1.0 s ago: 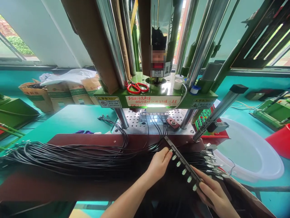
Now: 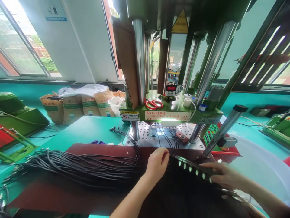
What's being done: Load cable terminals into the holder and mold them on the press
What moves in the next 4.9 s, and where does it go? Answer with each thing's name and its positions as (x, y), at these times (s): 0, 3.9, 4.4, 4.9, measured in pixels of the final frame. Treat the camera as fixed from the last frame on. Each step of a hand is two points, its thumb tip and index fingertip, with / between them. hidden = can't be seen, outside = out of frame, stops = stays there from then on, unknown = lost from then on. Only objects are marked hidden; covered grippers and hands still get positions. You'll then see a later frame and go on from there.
dark metal terminal holder bar: (191, 165) (172, 154) stops
dark metal terminal holder bar: hidden (162, 140) (174, 146) (174, 148)
bunch of black cables with metal terminals: (184, 176) (178, 169) stops
bunch of black cables with molded plugs: (169, 139) (169, 168) (69, 119) (94, 130)
left hand: (167, 154)/(169, 156) (179, 179)/(178, 189) (85, 116)/(85, 122) unknown
right hand: (211, 176)/(202, 165) (180, 132)/(177, 133) (191, 141)/(189, 142) (194, 149)/(189, 149)

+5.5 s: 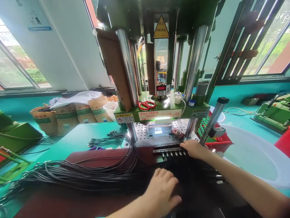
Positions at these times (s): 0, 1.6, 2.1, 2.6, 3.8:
bunch of black cables with metal terminals: (175, 162) hidden (167, 138) (167, 139) (166, 141)

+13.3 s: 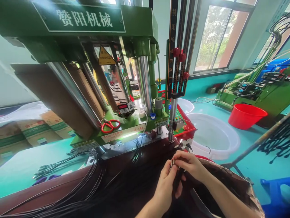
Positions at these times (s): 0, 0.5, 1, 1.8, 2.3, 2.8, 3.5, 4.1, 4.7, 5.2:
bunch of black cables with metal terminals: (175, 170) (170, 164) (175, 165) (176, 166) (173, 165) (179, 170) (184, 178) (181, 174) (178, 174) (184, 187)
left hand: (176, 164)/(178, 167) (173, 165)/(173, 171) (178, 168)/(180, 174) (181, 171)/(181, 175) (180, 168)/(178, 175) (184, 174)/(182, 180) (188, 182)/(189, 191) (182, 174)/(183, 180) (181, 175)/(180, 180) (187, 188)/(189, 187)
right hand: (175, 160)/(174, 163) (174, 162)/(172, 160) (182, 164)/(184, 172) (183, 167)/(181, 169) (192, 177)/(193, 185) outside (193, 180)/(194, 181) (189, 174)/(190, 180) outside (233, 217)/outside

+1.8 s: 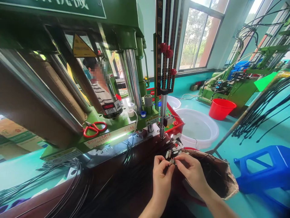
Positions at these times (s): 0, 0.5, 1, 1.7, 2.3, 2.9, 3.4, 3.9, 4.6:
bunch of black cables with metal terminals: (169, 160) (166, 160) (173, 163) (177, 170) (174, 167) (172, 167) (178, 178) (168, 189) (136, 174)
left hand: (174, 164)/(174, 168) (173, 161)/(171, 168) (177, 166)/(175, 173) (181, 173)/(183, 181) (175, 166)/(176, 172) (175, 167)/(173, 172) (181, 178)/(182, 177) (170, 172)/(176, 182) (141, 168)/(142, 174)
right hand: (176, 160)/(174, 162) (184, 168)/(185, 174) (214, 211)/(212, 213) (186, 170)/(186, 171) (182, 165)/(183, 171) (209, 209)/(212, 217) (218, 194)/(213, 197) (155, 182)/(144, 170) (152, 150)/(149, 150)

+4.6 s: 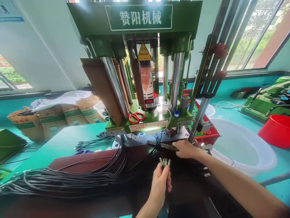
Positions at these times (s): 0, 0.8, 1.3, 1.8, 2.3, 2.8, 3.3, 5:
dark metal terminal holder bar: (167, 146) (186, 159) (184, 160) (189, 160) (185, 160) (186, 159) (183, 162) (182, 163)
bunch of black cables with metal terminals: (164, 167) (184, 175) (183, 176) (173, 168) (180, 172) (171, 166) (174, 169) (172, 174)
left hand: (171, 163)/(169, 169) (195, 177)/(188, 180) (194, 178)/(187, 181) (179, 163)/(176, 169) (190, 169)/(183, 174) (178, 161)/(175, 168) (183, 166)/(179, 173) unknown
right hand: (179, 151)/(176, 150) (196, 167)/(188, 160) (193, 170)/(185, 162) (196, 168)/(189, 160) (193, 169)/(186, 161) (194, 168)/(187, 161) (192, 172)/(184, 164) (191, 171)/(184, 164)

